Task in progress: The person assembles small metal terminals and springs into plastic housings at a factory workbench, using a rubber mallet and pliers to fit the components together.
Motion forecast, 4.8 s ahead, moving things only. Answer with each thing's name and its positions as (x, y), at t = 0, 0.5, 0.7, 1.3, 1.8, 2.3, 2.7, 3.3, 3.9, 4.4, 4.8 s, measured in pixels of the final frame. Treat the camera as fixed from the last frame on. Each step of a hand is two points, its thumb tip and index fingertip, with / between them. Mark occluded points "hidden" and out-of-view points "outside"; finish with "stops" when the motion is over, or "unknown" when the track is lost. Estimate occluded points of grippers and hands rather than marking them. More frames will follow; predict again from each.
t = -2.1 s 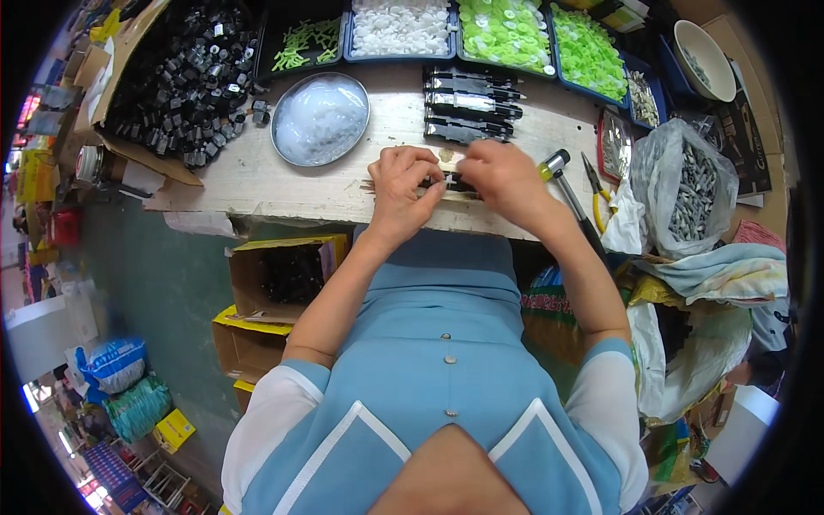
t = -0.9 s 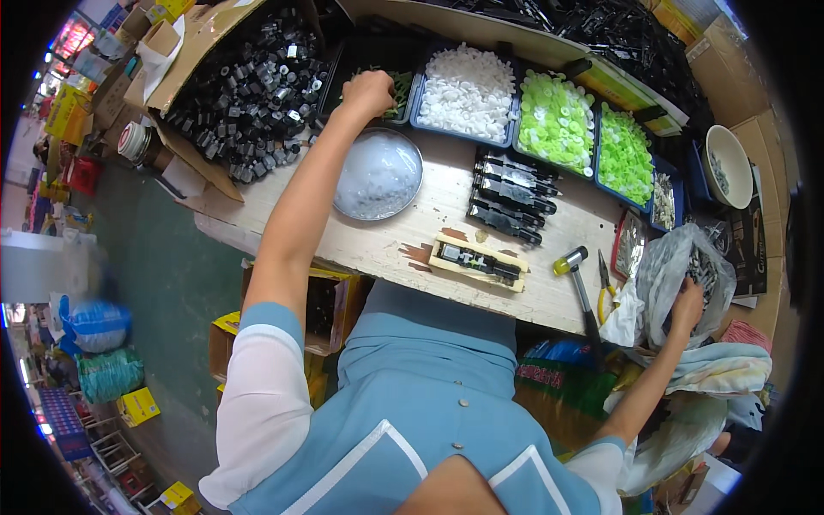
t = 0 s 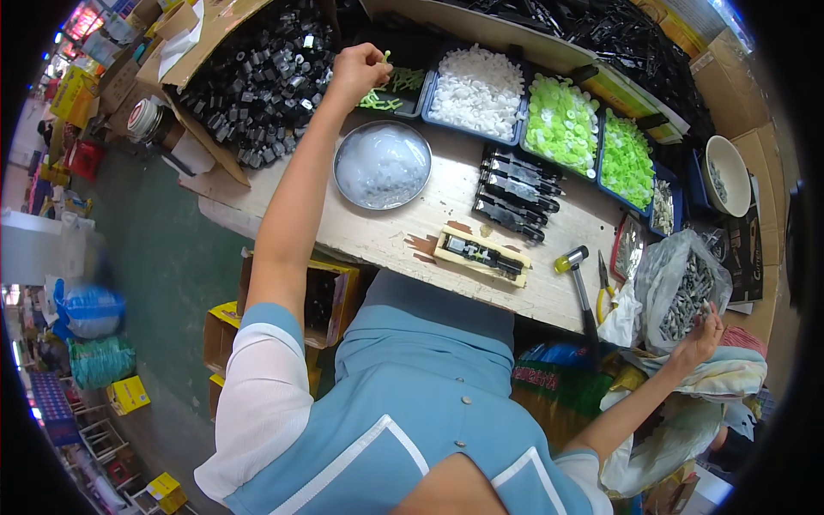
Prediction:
green plastic cross-shaped pin: (385, 57) (404, 187) (414, 191) (447, 206) (471, 223) (481, 240) (500, 251) (490, 255) (491, 255) (490, 263) (490, 263)
small grey sleeve piece: (707, 309) (621, 274) (568, 255) (489, 233) (485, 233) (492, 246) (515, 261) (506, 261) (503, 259) (505, 265) (507, 270)
left hand: (390, 71)/(384, 69) (399, 187)/(402, 180) (406, 179)/(408, 179) (435, 205)/(436, 199) (459, 225)/(463, 217) (470, 234)/(471, 233) (475, 247)/(478, 233) (478, 260)/(484, 244) (476, 259)/(480, 257) (470, 263)/(473, 260) (471, 265)/(477, 261)
right hand: (712, 318)/(714, 312) (604, 262)/(607, 240) (572, 262)/(571, 243) (496, 247)/(498, 232) (491, 247)/(492, 232) (505, 268)/(494, 249) (523, 270)/(524, 256) (516, 271)/(516, 258) (524, 273)/(516, 261) (524, 267)/(515, 257) (655, 80)/(653, 71)

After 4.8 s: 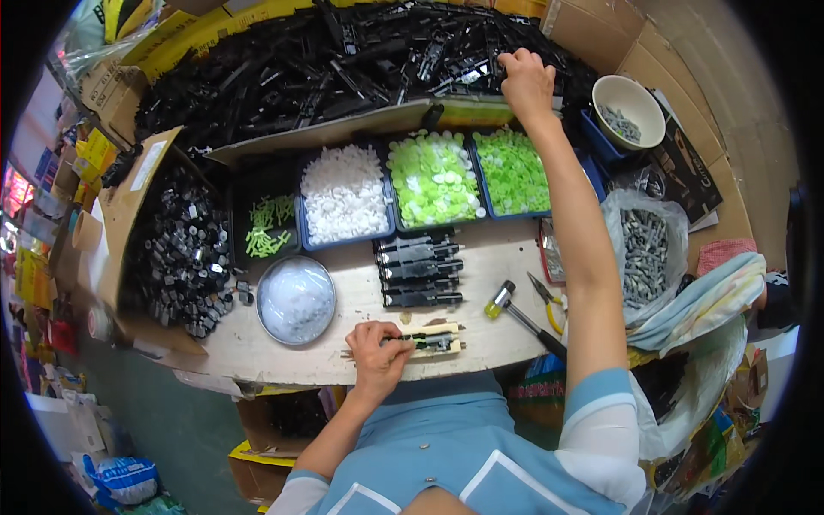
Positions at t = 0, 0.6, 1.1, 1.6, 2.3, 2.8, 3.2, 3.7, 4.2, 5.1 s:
yellow-faced mallet with black handle: (529, 323) (529, 323) (529, 323) (529, 323) (470, 344) (462, 338) (453, 341) (422, 322) (394, 333) (513, 329)
long black plastic housing: (425, 345) (425, 345) hidden hidden hidden hidden hidden hidden hidden (434, 302)
black plastic housing cover: hidden (521, 117) (401, 343) (394, 343) (417, 340) (421, 340) (416, 340) (411, 343) (396, 341) (433, 298)
left hand: (409, 350)/(410, 346) (410, 349)/(410, 344) (389, 355)/(374, 327) (387, 349)/(391, 326) (377, 351)/(416, 339) (379, 350)/(416, 339) (382, 343)/(404, 316) (385, 347)/(392, 318) (422, 374)/(426, 354) (411, 295)/(415, 284)
right hand: (505, 73)/(500, 65) (510, 92)/(500, 84) unknown

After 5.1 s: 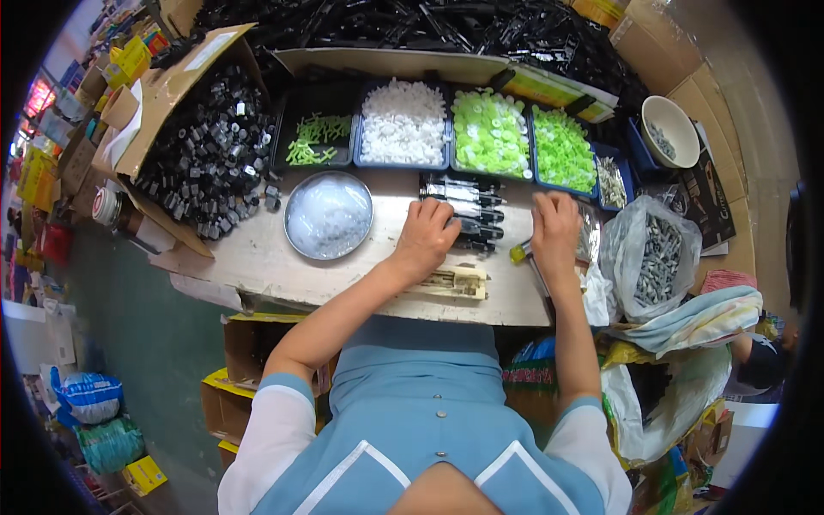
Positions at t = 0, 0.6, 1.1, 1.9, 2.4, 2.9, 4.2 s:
long black plastic housing: hidden hidden hidden (435, 285) (405, 262) (427, 280) (437, 280)
small dark grey block: hidden hidden hidden hidden (263, 235) (294, 247) (414, 273)
left hand: (448, 235)/(454, 225) (280, 236)/(278, 226) (288, 214)/(279, 195) (269, 235)/(269, 221) (265, 235)/(263, 220) (298, 253)/(291, 235) (408, 269)/(405, 267)
right hand: (537, 211)/(536, 197) (485, 20)/(482, 6) (554, 35)/(552, 33) (441, 246)/(438, 244) (428, 277)/(417, 258) (457, 295)/(442, 273) (449, 274)/(445, 262)

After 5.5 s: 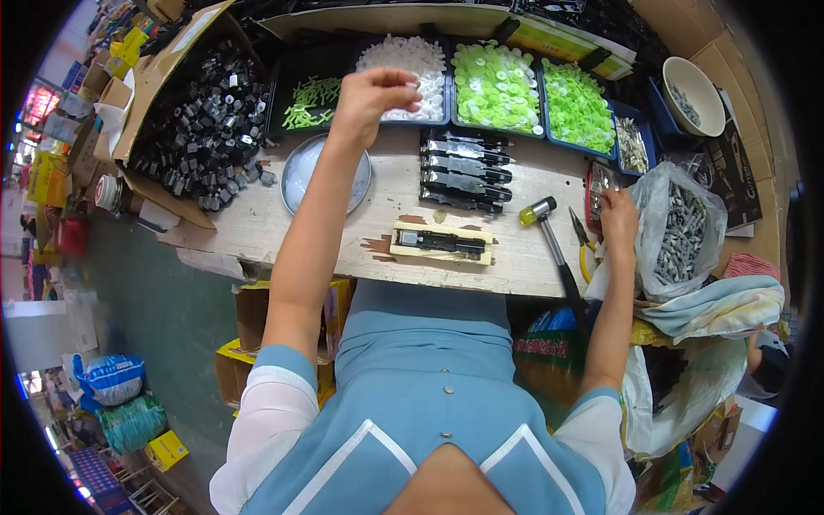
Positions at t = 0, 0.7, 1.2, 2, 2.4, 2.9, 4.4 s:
small white plastic gear: (413, 86) (437, 236) (437, 239) (426, 226) (430, 238) hidden hidden
left hand: (412, 91)/(413, 81) (438, 242)/(440, 227) (436, 244)/(439, 219) (422, 233)/(429, 219) (411, 231)/(413, 218) (423, 229)/(421, 218) (453, 193)/(460, 180)
right hand: (608, 199)/(607, 200) (466, 230)/(460, 227) (464, 243)/(457, 236) (433, 231)/(436, 227) (439, 236)/(440, 233) (464, 224)/(464, 218) (496, 188)/(492, 182)

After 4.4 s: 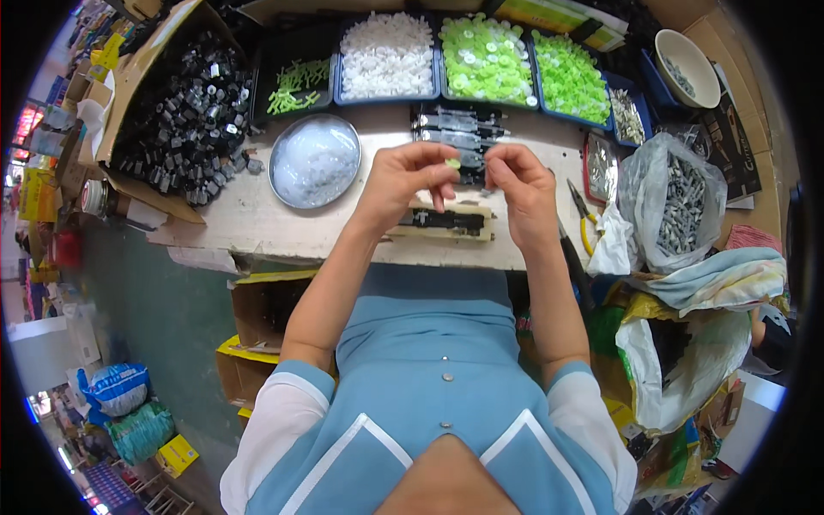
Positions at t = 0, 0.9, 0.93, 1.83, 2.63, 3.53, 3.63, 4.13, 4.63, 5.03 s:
green plastic gear: (453, 164) (435, 204) (434, 205) hidden hidden hidden hidden hidden hidden hidden
small green plastic cam: hidden hidden hidden hidden hidden (460, 203) (453, 210) (440, 219) (439, 212) (434, 219)
left hand: (448, 169)/(455, 156) (424, 205)/(430, 199) (424, 205)/(430, 200) (427, 225)/(429, 210) (558, 121)/(557, 110) (455, 202)/(459, 192) (447, 211)/(449, 202) (437, 225)/(435, 206) (433, 222)/(435, 200) (419, 221)/(422, 210)
right hand: (494, 163)/(489, 156) (449, 204)/(448, 198) (448, 207)/(447, 200) (501, 202)/(497, 194) (598, 179)/(596, 176) (498, 205)/(483, 194) (488, 210)/(473, 200) (465, 217)/(449, 207) (456, 223)/(453, 211) (451, 222)/(453, 220)

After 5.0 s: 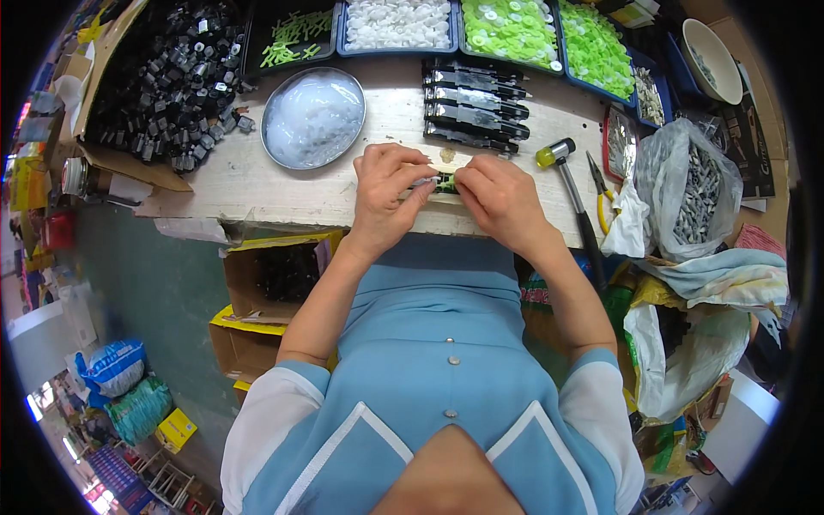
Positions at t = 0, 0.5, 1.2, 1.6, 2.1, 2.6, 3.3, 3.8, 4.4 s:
green plastic cross-shaped pin: hidden hidden hidden hidden hidden (310, 21) (313, 145) (349, 145) (402, 147)
small grey sleeve piece: hidden hidden hidden hidden hidden hidden hidden (710, 202) (457, 159)
left hand: (428, 185)/(433, 173) (439, 194)/(439, 186) (444, 190)/(445, 179) (449, 192)/(450, 185) (314, 31)/(312, 22) (306, 28)/(303, 23) (309, 147)/(308, 138) (330, 133)/(335, 132) (388, 153)/(388, 142)
right hand: (464, 187)/(467, 185) (468, 191)/(466, 186) (523, 162)/(519, 151) (693, 194)/(698, 187) (689, 190)/(695, 185) (683, 193)/(686, 189) (701, 186)/(702, 179) (704, 193)/(707, 189) (472, 173)/(472, 157)

